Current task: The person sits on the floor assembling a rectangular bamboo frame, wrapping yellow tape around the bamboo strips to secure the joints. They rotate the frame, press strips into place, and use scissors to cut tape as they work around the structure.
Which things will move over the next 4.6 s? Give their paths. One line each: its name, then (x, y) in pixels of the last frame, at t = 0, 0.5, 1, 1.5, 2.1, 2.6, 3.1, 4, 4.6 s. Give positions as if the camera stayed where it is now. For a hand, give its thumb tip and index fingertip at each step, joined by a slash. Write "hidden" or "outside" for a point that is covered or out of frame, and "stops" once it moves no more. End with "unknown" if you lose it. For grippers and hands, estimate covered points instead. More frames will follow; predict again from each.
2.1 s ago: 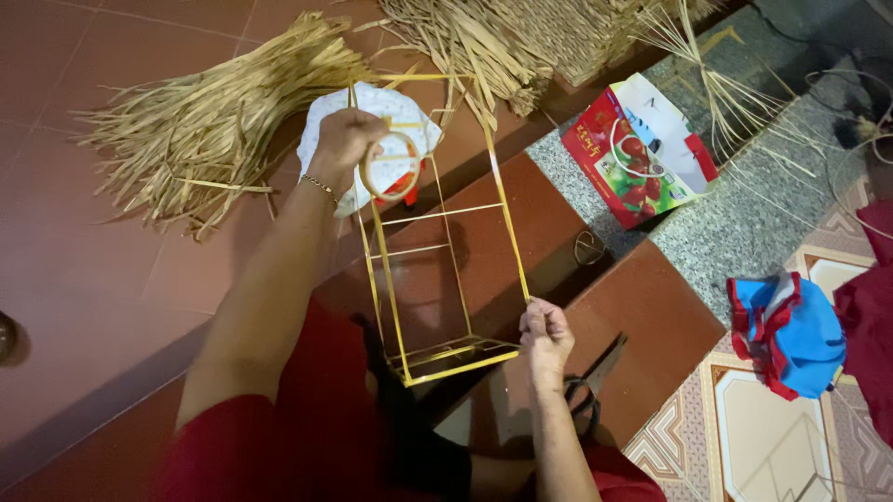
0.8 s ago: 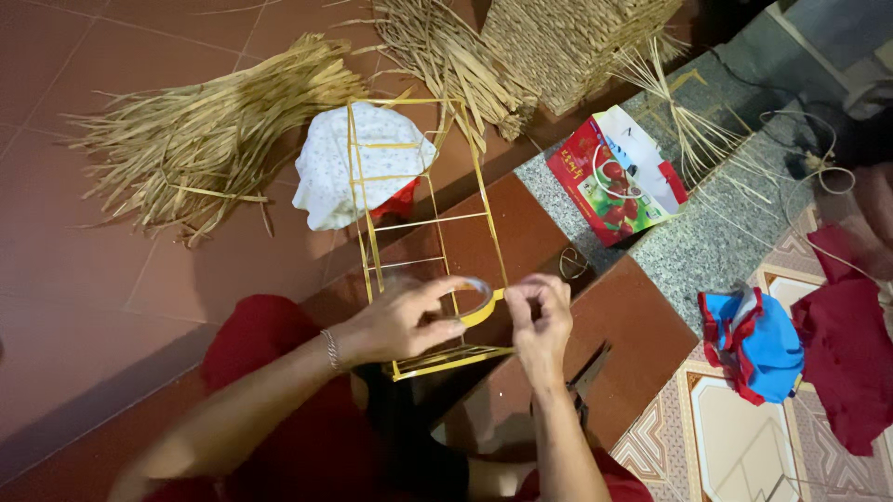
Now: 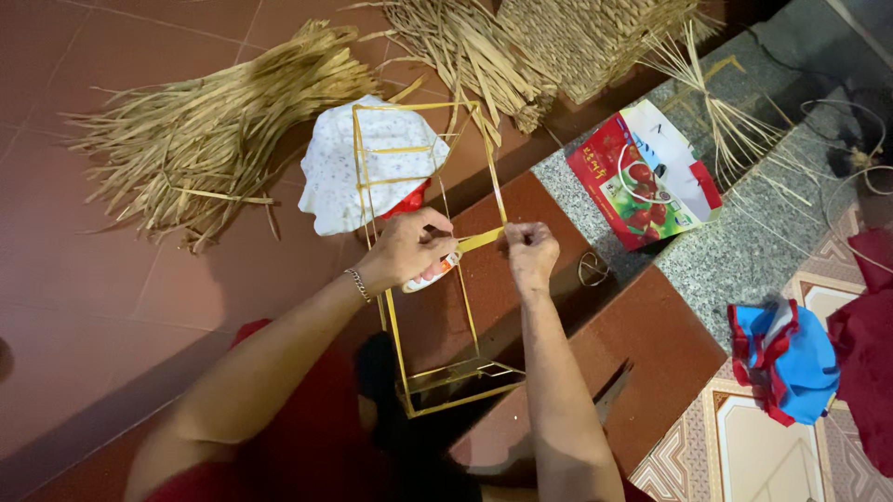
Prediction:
yellow rectangular box frame: (438, 259) (439, 259) (437, 251) (440, 248) (439, 249) (441, 247) (440, 244) (516, 289) (597, 353)
roll of yellow tape: (430, 268) (410, 262) hidden hidden (344, 271) (345, 266) (363, 261) (586, 288) (658, 364)
left hand: (452, 243)/(448, 235) (419, 242)/(416, 230) (389, 252)/(371, 238) (381, 242)/(368, 236) (388, 254)/(391, 248) (394, 257)/(397, 244) (367, 279)/(366, 227) (558, 289)/(562, 280) (661, 346)/(658, 350)
right hand: (507, 219)/(509, 226) (509, 222)/(528, 213) (509, 215)/(521, 215) (503, 218)/(505, 215) (507, 229)/(497, 226) (478, 229)/(493, 226) (386, 252)/(386, 244) (623, 284)/(617, 282) (716, 372)/(709, 377)

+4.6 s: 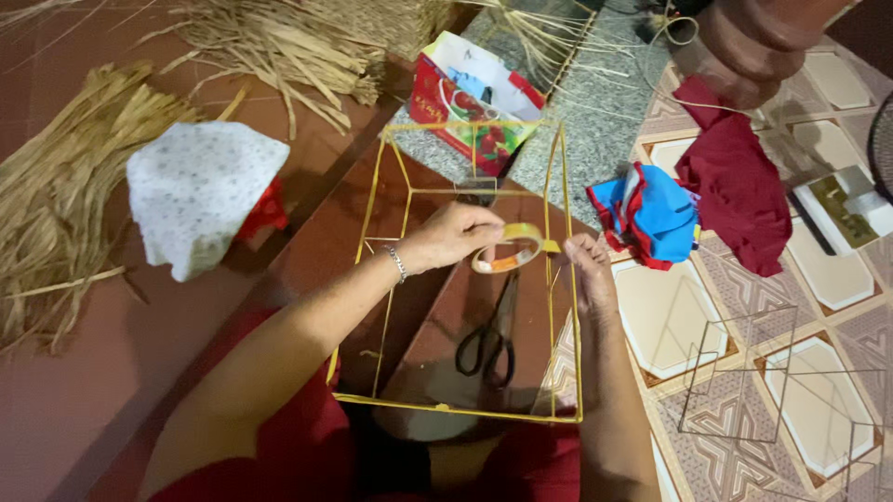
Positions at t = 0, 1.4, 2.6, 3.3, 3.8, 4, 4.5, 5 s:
yellow rectangular box frame: (467, 265) (480, 271) (495, 266) (535, 279) (536, 276) (538, 277) (540, 279) (506, 223)
roll of yellow tape: (508, 248) (363, 243) hidden hidden (444, 272) (440, 277) (432, 307) (443, 231)
left hand: (500, 231)/(506, 237) (409, 240)/(371, 220) (423, 244)/(406, 241) (474, 276)/(462, 277) (454, 272)/(444, 264) (452, 271)/(438, 290) (458, 276)/(443, 295) (449, 219)/(445, 248)
right hand: (563, 236)/(561, 242) (570, 274)/(576, 277) (585, 247)/(590, 252) (545, 273)/(544, 268) (472, 277)/(468, 267) (462, 272)/(467, 269) (459, 263)/(464, 259) (483, 185)/(477, 188)

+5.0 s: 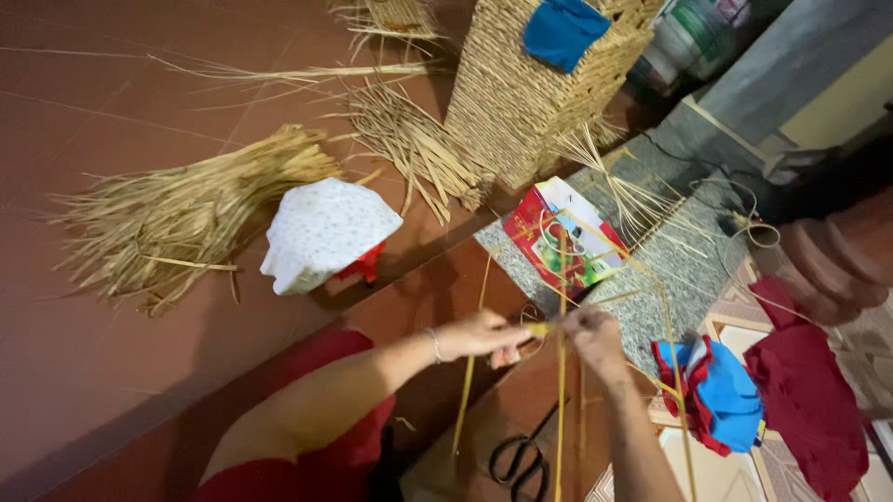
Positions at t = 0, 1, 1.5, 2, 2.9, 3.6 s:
yellow rectangular box frame: (575, 356) (440, 275) (433, 303) (440, 312) stops
roll of yellow tape: (519, 342) (465, 258) (452, 302) (445, 297) (361, 249) (366, 258)
left hand: (529, 334)/(515, 357) (447, 246)/(454, 257) (444, 287)/(446, 301) (459, 282)/(448, 290) (408, 266)/(394, 255) (410, 280)/(406, 273)
right hand: (563, 315)/(557, 316) (515, 241)/(519, 254) (496, 283)/(500, 297) (491, 302)/(503, 298) (495, 311)/(506, 311) (484, 311)/(493, 310)

